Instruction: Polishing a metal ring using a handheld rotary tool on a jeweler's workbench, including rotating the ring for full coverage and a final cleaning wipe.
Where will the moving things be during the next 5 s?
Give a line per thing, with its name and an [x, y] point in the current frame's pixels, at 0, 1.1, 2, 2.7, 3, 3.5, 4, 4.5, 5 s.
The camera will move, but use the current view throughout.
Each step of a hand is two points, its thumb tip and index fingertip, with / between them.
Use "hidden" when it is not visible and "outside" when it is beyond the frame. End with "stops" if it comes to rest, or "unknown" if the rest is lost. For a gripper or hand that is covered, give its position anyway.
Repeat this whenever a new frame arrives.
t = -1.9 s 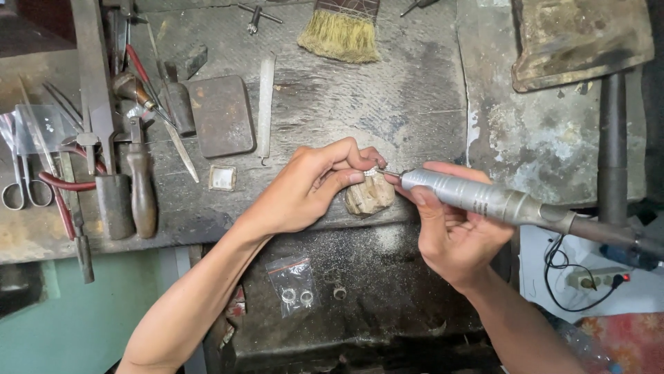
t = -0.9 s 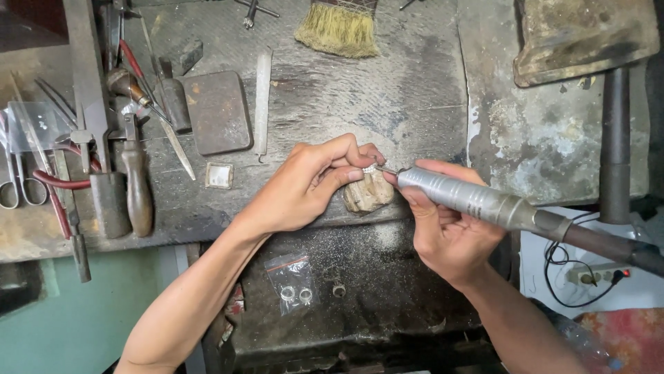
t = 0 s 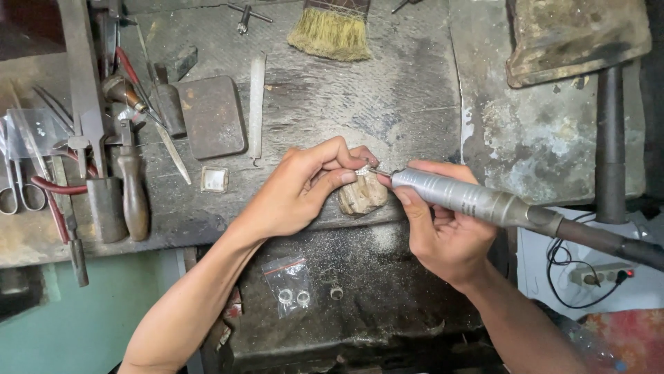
silver ring: [363, 170] [329, 169] [325, 173] [325, 173] [325, 173] [325, 173] [323, 175] [368, 173] [368, 172]
silver rotary tool handpiece: [469, 198] [495, 180] [494, 185] [487, 198] [464, 223] [488, 204] [485, 189] [483, 191] [482, 204]
white wax stick: [256, 107] [256, 107] [256, 107] [298, 109] [348, 180] [265, 121] [248, 113] stops
left hand: [352, 174]/[344, 180] [331, 179]/[331, 154] [358, 276]/[357, 264] [303, 118]/[298, 90] [353, 170]/[356, 141] [279, 122]/[261, 77] [312, 194]/[331, 170] [363, 181]/[373, 165] [361, 176]/[369, 169]
right hand: [400, 191]/[414, 170] [446, 176]/[457, 152] [444, 182]/[451, 162] [435, 195]/[435, 175] [417, 229]/[415, 201] [445, 203]/[457, 171] [464, 189]/[475, 163] [453, 189]/[463, 166] [444, 192]/[453, 173]

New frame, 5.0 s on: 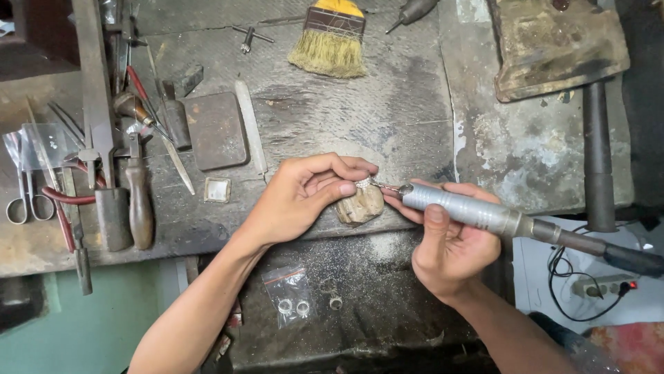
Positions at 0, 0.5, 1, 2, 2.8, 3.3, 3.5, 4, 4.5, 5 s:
silver rotary tool handpiece: [470, 212] [468, 213] [465, 218] [492, 202] [469, 209] [466, 208] [465, 204] [462, 211] [462, 210] [466, 205]
left hand: [356, 186]/[363, 180] [355, 187]/[359, 190] [356, 188]/[358, 193] [354, 183]/[353, 186] [353, 185]/[346, 189] stops
right hand: [434, 201]/[443, 183] [419, 199]/[436, 183] [404, 200]/[431, 187] [454, 199]/[487, 182] [428, 204]/[456, 189] [412, 193]/[434, 180] [412, 192]/[432, 180] [404, 197]/[427, 181] stops

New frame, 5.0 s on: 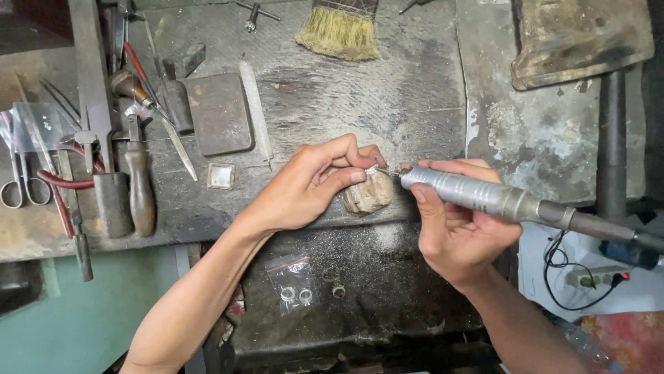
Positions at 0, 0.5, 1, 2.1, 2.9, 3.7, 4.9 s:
silver rotary tool handpiece: [479, 195] [489, 200] [480, 203] [480, 200] [487, 201] [470, 207] [506, 186]
right hand: [417, 183]/[439, 165] [452, 192]/[466, 176] [432, 190]/[451, 173] [408, 187]/[429, 168] [420, 188]/[439, 171] [399, 195]/[423, 175] [457, 179]/[463, 161]

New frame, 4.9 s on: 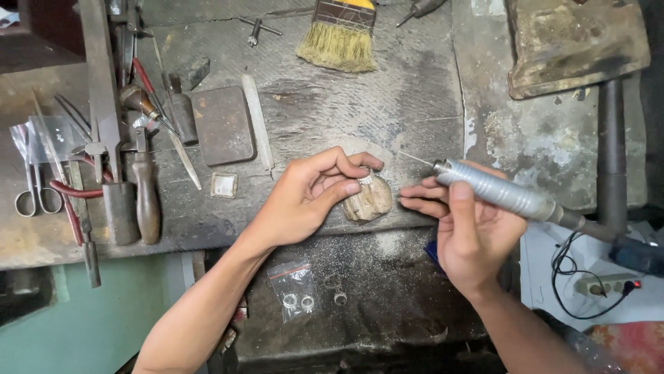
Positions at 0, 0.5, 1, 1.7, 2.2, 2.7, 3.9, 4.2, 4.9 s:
silver ring: [365, 180] [337, 210] [319, 255] [334, 286] [352, 303] [349, 300] [344, 295] [340, 288] [340, 290]
silver rotary tool handpiece: [500, 192] [548, 126] [552, 144] stops
yellow-handled paintbrush: [340, 31] [340, 31] [340, 31] [357, 70] [429, 106] [442, 164] [443, 68] [434, 78] [348, 132]
dark bulb-handled awl: [424, 6] [424, 6] [424, 6] [424, 6] [424, 6] [424, 6] [424, 6] outside outside
left hand: [359, 186]/[358, 184] [323, 203]/[339, 198] [319, 261]/[318, 226] [335, 292]/[341, 264] [353, 308]/[362, 288] [352, 305]/[362, 284] [346, 302]/[356, 283] [340, 294]/[352, 276] [339, 295]/[350, 282]
right hand: [452, 185]/[458, 167] [564, 136]/[552, 122] [343, 35]/outside [404, 77]/[350, 61] [473, 117]/[462, 125] [486, 183]/[452, 156] [478, 93]/[456, 51] [447, 84]/[467, 97] [353, 134]/[340, 149]

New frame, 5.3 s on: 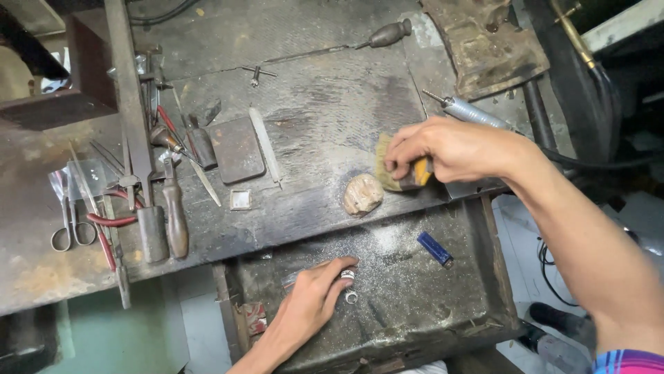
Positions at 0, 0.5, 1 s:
yellow-handled paintbrush: [405, 166] [403, 212] [407, 219]
right hand: [440, 156]/[402, 180] [411, 228]/[394, 209] [434, 230]/[405, 213]

